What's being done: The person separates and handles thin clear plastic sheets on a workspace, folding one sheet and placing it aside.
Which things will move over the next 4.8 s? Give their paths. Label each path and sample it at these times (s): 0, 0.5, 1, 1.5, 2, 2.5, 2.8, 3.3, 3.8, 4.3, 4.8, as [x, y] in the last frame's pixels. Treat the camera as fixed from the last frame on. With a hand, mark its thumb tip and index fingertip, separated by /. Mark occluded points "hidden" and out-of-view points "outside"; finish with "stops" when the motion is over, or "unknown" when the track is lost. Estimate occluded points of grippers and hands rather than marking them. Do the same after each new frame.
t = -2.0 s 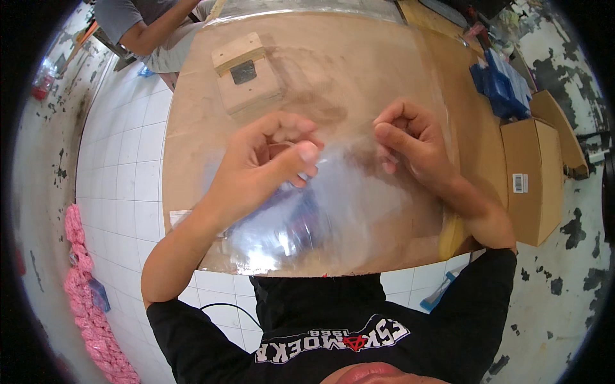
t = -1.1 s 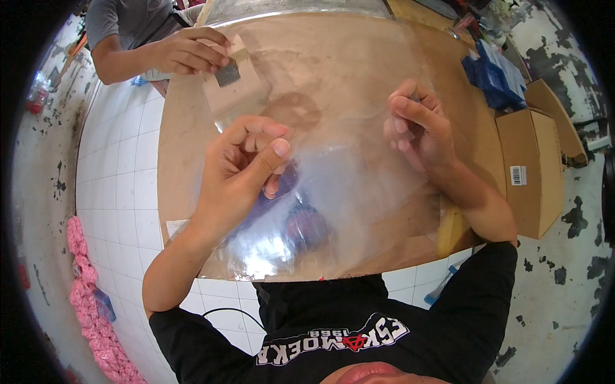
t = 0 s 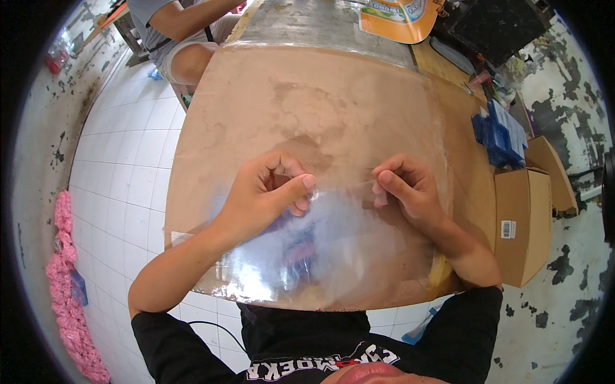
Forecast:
clear plastic sheet: [343, 195] [345, 192] [344, 192] [344, 187] [347, 182] [348, 180] [348, 180] [348, 178] [347, 178] [339, 175] [265, 143]
left hand: [310, 177]/[303, 182] [309, 176]/[303, 180] [306, 179]/[301, 179] [301, 170]/[299, 177] [298, 168]/[299, 173] [299, 170]/[299, 175] [298, 168]/[299, 174] [291, 159]/[294, 173] [292, 159]/[296, 174] [286, 153]/[285, 171] [214, 120]/[210, 141]
right hand: [384, 173]/[378, 175] [384, 170]/[378, 173] [385, 170]/[378, 174] [391, 164]/[381, 168] [399, 156]/[388, 166] [404, 155]/[391, 164] [406, 153]/[395, 162] [409, 151]/[396, 162] [416, 148]/[397, 162] [404, 139]/[393, 152] [317, 115]/[326, 131]

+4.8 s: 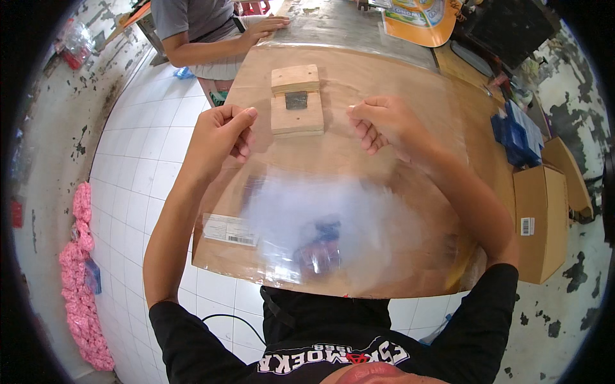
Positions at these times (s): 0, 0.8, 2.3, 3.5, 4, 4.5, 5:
clear plastic sheet: [302, 132] [295, 115] stops
left hand: [254, 109]/[249, 129] [249, 98]/[248, 113] [246, 100]/[247, 114] [246, 100]/[247, 113] [241, 105]/[238, 102] [358, 208]/[364, 190] [370, 205]/[370, 179]
right hand: [351, 109]/[358, 124] [339, 93]/[344, 109] [347, 96]/[348, 105] [348, 95]/[348, 105] [372, 80]/[369, 87] [382, 224]/[381, 176] [386, 219]/[384, 182]

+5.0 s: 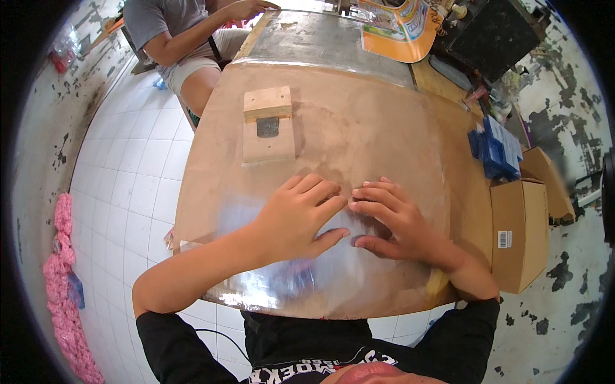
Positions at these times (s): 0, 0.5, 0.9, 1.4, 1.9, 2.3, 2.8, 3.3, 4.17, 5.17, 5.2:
left hand: [342, 231]/[342, 205] [341, 231]/[339, 209] [341, 229]/[342, 208] [339, 230]/[341, 209] [340, 230]/[344, 210] [335, 222]/[345, 209] [326, 219]/[343, 208] [326, 220]/[339, 211] [326, 221]/[339, 209] stops

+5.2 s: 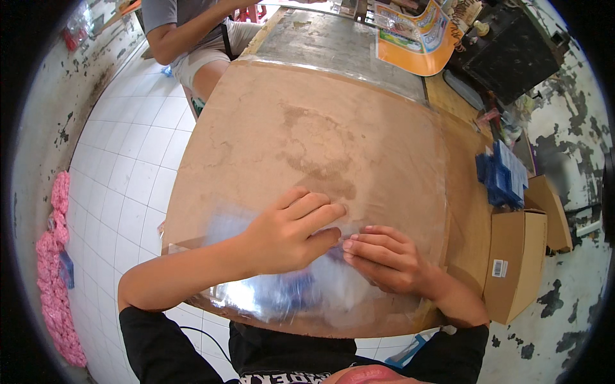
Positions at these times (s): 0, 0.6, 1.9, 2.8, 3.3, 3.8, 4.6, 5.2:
left hand: [325, 241]/[332, 234] [325, 243]/[325, 242] [331, 245]/[326, 244] [321, 264]/[318, 255] [310, 253]/[315, 250] [315, 255]/[316, 252] stops
right hand: [364, 263]/[350, 255] [358, 263]/[360, 234] [359, 258]/[355, 244] [362, 261]/[357, 256] [356, 258]/[356, 250] [346, 253]/[346, 248] [348, 251]/[348, 245] [345, 271]/[344, 240]

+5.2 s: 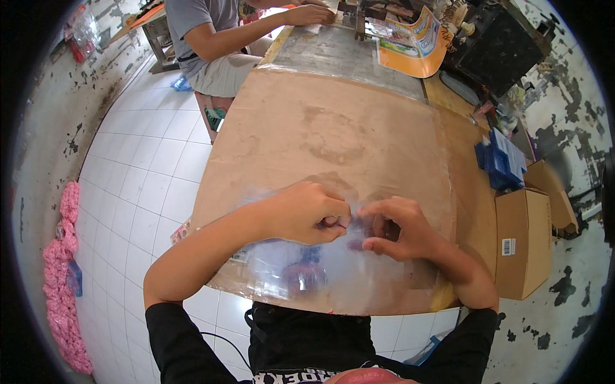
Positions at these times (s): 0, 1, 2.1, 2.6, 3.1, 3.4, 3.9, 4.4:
clear plastic sheet: hidden [332, 236] [342, 235] [345, 238] [370, 236] [358, 230] [358, 227] [351, 219]
left hand: [339, 234]/[338, 227] [341, 231]/[338, 224] [338, 235]/[339, 227] [334, 228]/[354, 207] [341, 231]/[348, 222] [351, 219]/[341, 217] [338, 200]/[335, 208] [299, 222]/[302, 220]
right hand: [365, 247]/[363, 217] [381, 229]/[372, 217] [385, 228]/[377, 201] [408, 216]/[397, 188] [426, 200]/[418, 181] [409, 198]/[405, 184] [404, 198]/[408, 194] [421, 176]/[421, 179]

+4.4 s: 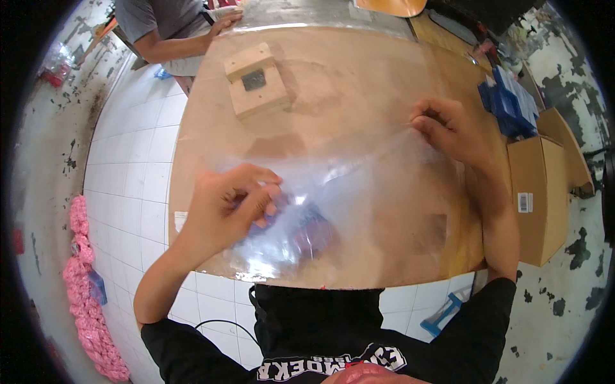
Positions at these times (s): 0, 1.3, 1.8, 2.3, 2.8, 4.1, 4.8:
clear plastic sheet: [336, 178] [328, 183] [328, 207] [302, 274] [291, 187] [261, 99] [261, 97]
left hand: [273, 189]/[277, 186] [273, 171]/[274, 164] [254, 215]/[252, 211] [238, 286]/[233, 288] [224, 169]/[224, 168] [219, 96]/[229, 115] [213, 96]/[218, 111]
right hand: [418, 121]/[418, 124] [383, 160]/[380, 154] [410, 184]/[405, 177] [370, 178]/[369, 180] [349, 149]/[344, 151] [303, 65]/[310, 79] [306, 63]/[312, 75]

